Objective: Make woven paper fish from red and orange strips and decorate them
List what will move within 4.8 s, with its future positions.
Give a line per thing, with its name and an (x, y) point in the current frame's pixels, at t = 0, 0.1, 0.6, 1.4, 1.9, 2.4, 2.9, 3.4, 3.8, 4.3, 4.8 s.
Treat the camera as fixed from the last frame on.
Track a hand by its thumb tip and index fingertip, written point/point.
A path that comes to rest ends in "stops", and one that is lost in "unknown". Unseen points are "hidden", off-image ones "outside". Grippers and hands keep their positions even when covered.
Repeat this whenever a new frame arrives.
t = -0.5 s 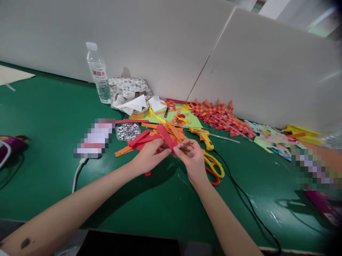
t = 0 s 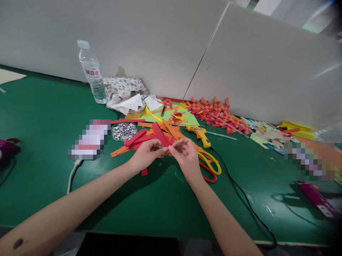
red paper strip: (161, 136) (161, 136) (162, 134) (159, 131) (153, 126) (151, 128) (151, 129) (151, 128) (152, 128) stops
scissors with red and yellow handles: (206, 161) (206, 161) (206, 161) (200, 146) (181, 154) (178, 155) stops
left hand: (172, 147)/(165, 150) (172, 149)/(165, 151) (170, 145)/(164, 147) (169, 142)/(164, 145) (165, 137)/(159, 140) (163, 138)/(159, 140) (165, 139)/(161, 141) stops
right hand: (170, 146)/(179, 143) (170, 146)/(179, 143) (177, 148)/(180, 145) (202, 154)/(207, 152) (175, 157)/(183, 149) (172, 159)/(181, 152) (173, 159)/(181, 152) (173, 160)/(181, 152) (173, 161)/(181, 153) (172, 160)/(181, 159) (171, 160)/(182, 162)

